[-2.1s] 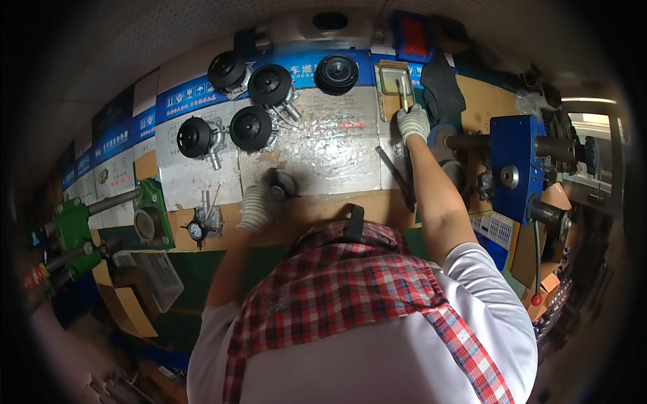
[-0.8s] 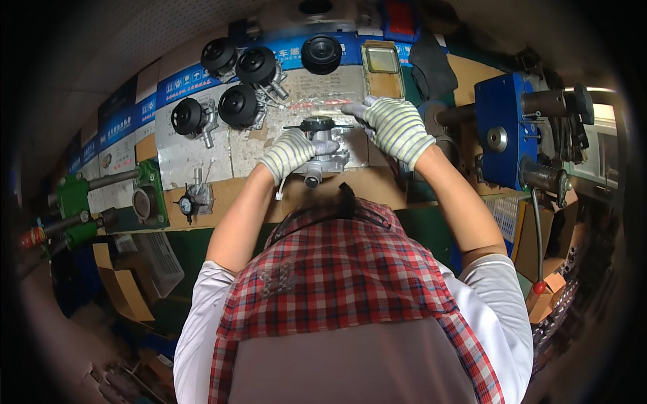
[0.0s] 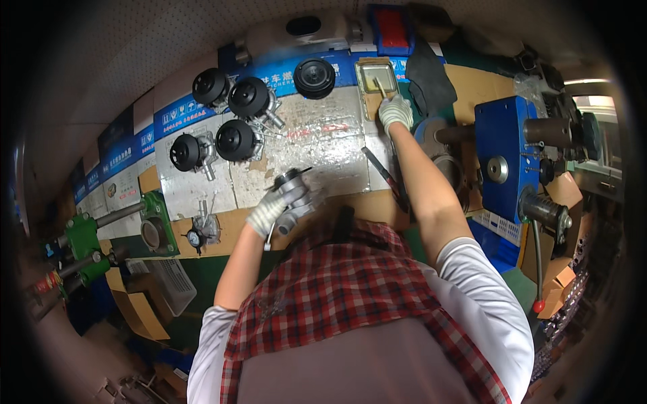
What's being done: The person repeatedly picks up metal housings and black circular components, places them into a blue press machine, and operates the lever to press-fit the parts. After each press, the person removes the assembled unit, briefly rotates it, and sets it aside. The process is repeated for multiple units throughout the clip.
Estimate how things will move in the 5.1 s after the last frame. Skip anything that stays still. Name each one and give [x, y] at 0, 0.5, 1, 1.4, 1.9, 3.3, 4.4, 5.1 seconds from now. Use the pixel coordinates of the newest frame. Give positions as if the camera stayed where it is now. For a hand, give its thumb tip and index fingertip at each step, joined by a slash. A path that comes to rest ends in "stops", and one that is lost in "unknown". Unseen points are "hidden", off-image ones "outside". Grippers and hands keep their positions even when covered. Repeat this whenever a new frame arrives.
metal motor housing: [294, 199] [271, 205] [325, 211] [370, 214] [408, 217] [446, 189] [441, 191] [440, 184]
black round impeller: [314, 76] [311, 74] [333, 192] [389, 217] [431, 186] [454, 169] [451, 170] [445, 160]
white cotton swab: [381, 88] [384, 101] stops
press lever with red knob: [539, 263] [539, 263] [539, 263] [539, 263] [539, 263] [539, 263] [489, 196] [474, 169]
left hand: [300, 188]/[304, 184] [279, 208]/[269, 194] [317, 176]/[297, 154] [381, 209]/[370, 181] [414, 218]/[401, 201] [463, 185]/[452, 148] [459, 184]/[447, 145] [445, 160]/[427, 148]
right hand: [386, 97]/[395, 100] [310, 89]/[307, 74] [358, 158]/[341, 143] [415, 193]/[405, 175] [442, 175]/[436, 167] [525, 189]/[504, 176] [481, 218]/[482, 215] [465, 191]/[473, 178]

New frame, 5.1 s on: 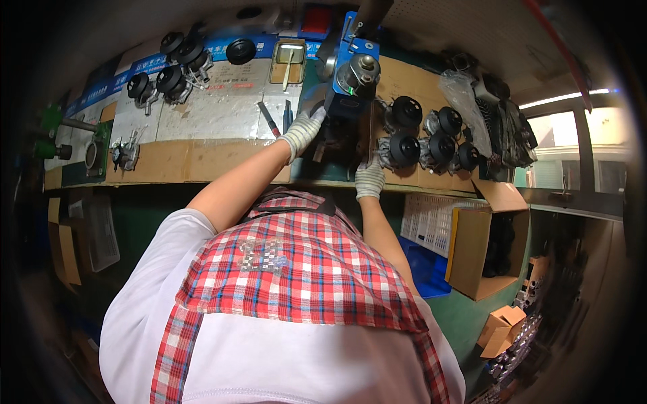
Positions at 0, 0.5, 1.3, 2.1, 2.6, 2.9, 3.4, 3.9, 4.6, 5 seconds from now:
metal motor housing: [325, 138] [327, 139] [269, 143] [181, 90] [172, 102] [168, 100] [172, 98] [164, 98] [170, 99] [167, 104]
black round impeller: [330, 113] [329, 114] [281, 125] [189, 126] [184, 118] [185, 125] [190, 125] [180, 125] [186, 128] [181, 132]
press lever with red knob: [371, 136] [371, 135] [405, 162] stops
left hand: [324, 107]/[318, 106] [328, 111]/[318, 114] [275, 117]/[263, 115] [176, 111]/[190, 100] [175, 106]/[185, 90] [165, 111]/[182, 87] [168, 112]/[181, 90] [159, 110]/[179, 84] [164, 110]/[180, 85] [160, 115]/[182, 90]
right hand: [364, 161]/[375, 152] [364, 160]/[376, 152] [315, 134]/[319, 135] [197, 122]/[179, 113] [191, 141]/[167, 131] [192, 108]/[213, 69] [189, 109]/[200, 76] [190, 121]/[208, 83] [213, 97]/[228, 79] [205, 89]/[222, 70]

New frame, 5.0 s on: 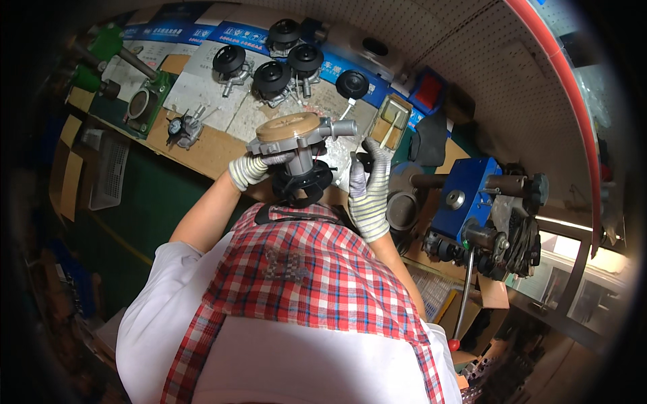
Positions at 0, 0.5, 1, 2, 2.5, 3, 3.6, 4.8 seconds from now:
metal motor housing: [292, 139] [292, 160] [292, 171] [287, 172] stops
black round impeller: [302, 185] [281, 190] [270, 191] [267, 184] stops
blue utility knife: [374, 181] [374, 181] [373, 179] [320, 176] [310, 174] [309, 176] stops
left hand: [291, 159]/[308, 125] [292, 175]/[300, 164] [294, 185]/[290, 174] [301, 164]/[300, 166] [298, 165]/[299, 164] [290, 157]/[292, 155] [291, 161]/[292, 160] [292, 164]/[295, 163]
right hand: [353, 163]/[368, 140] [322, 164]/[321, 165] [372, 189]/[379, 189] [326, 202]/[325, 181] [318, 193]/[315, 178] [319, 192]/[317, 182] [316, 194]/[315, 183] [314, 194]/[314, 185]

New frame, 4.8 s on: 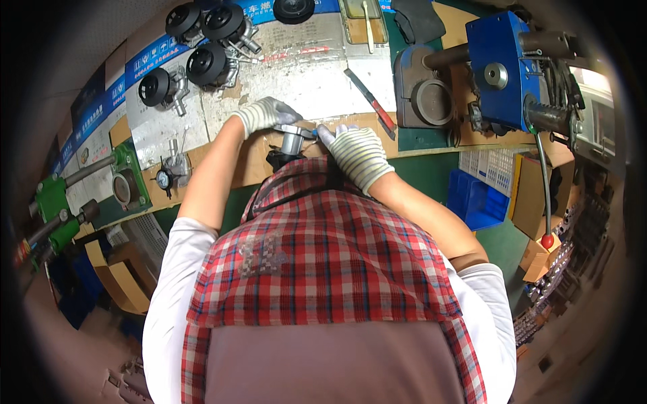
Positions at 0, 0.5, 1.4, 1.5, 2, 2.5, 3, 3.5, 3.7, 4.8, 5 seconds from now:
metal motor housing: [293, 136] [294, 132] [313, 92] [312, 79] [302, 88] [286, 93] [277, 90] [288, 86] [287, 83] [197, 111] [197, 111]
metal motor housing: [174, 171] [174, 171] [174, 171] [174, 171] [174, 171] [174, 171] [174, 171] [174, 171] [174, 171] [182, 168] [204, 160]
black round impeller: [283, 161] [284, 160] [319, 137] [327, 127] [320, 143] [309, 138] [299, 134] [313, 130] [302, 127] [176, 114] [176, 114]
white cotton swab: [368, 27] [368, 27] [368, 27] [368, 27] [368, 27] [368, 27] [368, 27] [368, 27] [368, 27] [365, 15] [365, 17]
blue utility knife: [316, 132] [328, 135] [387, 104] stops
left hand: [292, 123]/[294, 119] [278, 115]/[279, 113] [327, 105]/[314, 99] [329, 100]/[319, 90] [320, 106]/[312, 95] [303, 113]/[297, 98] [292, 105]/[285, 89] [306, 115]/[290, 99] [307, 132]/[277, 99] [189, 168]/[181, 170] [209, 161]/[204, 160]
right hand: [334, 141]/[329, 132] [348, 141]/[341, 132] [368, 101]/[386, 83] [361, 115]/[385, 83] [336, 135]/[366, 91] [311, 149]/[332, 99] [354, 102]/[363, 83] [318, 98]/[313, 90] [309, 90]/[288, 99] [370, 31]/[380, 33] [371, 33]/[382, 36]

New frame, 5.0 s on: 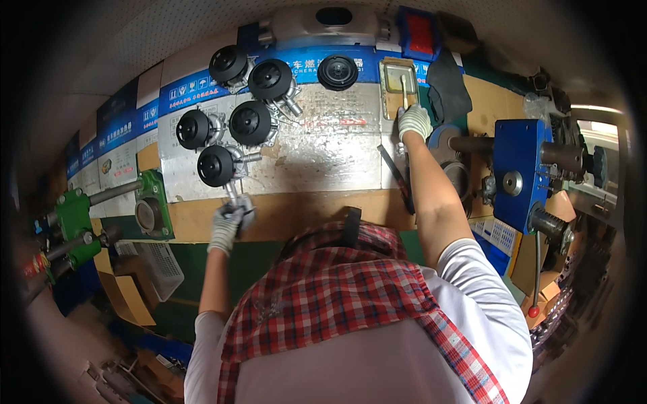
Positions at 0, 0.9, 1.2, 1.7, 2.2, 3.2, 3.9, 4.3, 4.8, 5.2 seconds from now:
metal motor housing: [238, 210] [355, 186] [367, 201] [360, 197] [342, 184] [329, 167] [313, 179] [286, 192] [315, 171] [379, 231]
black round impeller: [337, 72] [337, 72] [337, 72] [337, 72] [337, 72] [337, 72] [337, 72] [337, 73] [369, 135] [411, 218]
white cotton swab: [404, 94] [416, 138] [405, 165] [395, 153] [387, 123] [362, 114] [409, 89] [404, 102] stops
left hand: [240, 208]/[234, 205] [355, 171]/[358, 162] [374, 201]/[375, 181] [371, 198]/[367, 183] [353, 184]/[345, 176] [341, 168]/[337, 154] [319, 175]/[324, 164] [289, 188]/[297, 176] [319, 180]/[305, 152] [385, 198]/[379, 170]
right hand: [405, 107]/[415, 110] [419, 154]/[416, 152] [420, 178]/[419, 166] [411, 163]/[408, 150] [401, 129]/[397, 129] [389, 127]/[381, 113] [411, 97]/[419, 101] [331, 88]/[335, 65] [399, 102]/[370, 104] [430, 196]/[419, 173]

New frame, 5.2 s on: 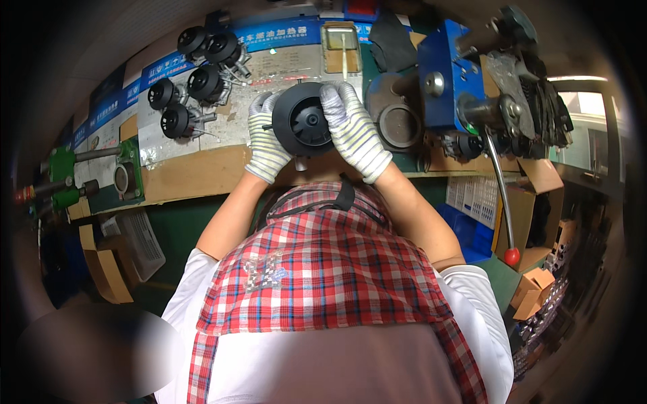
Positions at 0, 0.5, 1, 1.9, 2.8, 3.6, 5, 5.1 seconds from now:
metal motor housing: [297, 155] [377, 163] [398, 137] stops
black round impeller: [306, 119] [394, 128] [405, 116] [417, 116] [412, 114] [413, 112] [403, 114] [402, 113]
press lever with red knob: [502, 190] [502, 190] [502, 190] [502, 192] [457, 154] [465, 156] [439, 134] [437, 133]
left hand: [308, 128]/[297, 100] [389, 162]/[369, 149] [408, 127]/[408, 108] [414, 129]/[402, 87] [416, 129]/[405, 88] [416, 128]/[404, 89] [403, 126]/[389, 93] [399, 120]/[384, 95]
right hand: [319, 92]/[324, 88] [388, 138]/[408, 120] [414, 110]/[422, 99] [519, 208]/[502, 179] [450, 179]/[451, 180] [453, 187]/[453, 188] [431, 153]/[436, 149] [430, 152]/[435, 147]

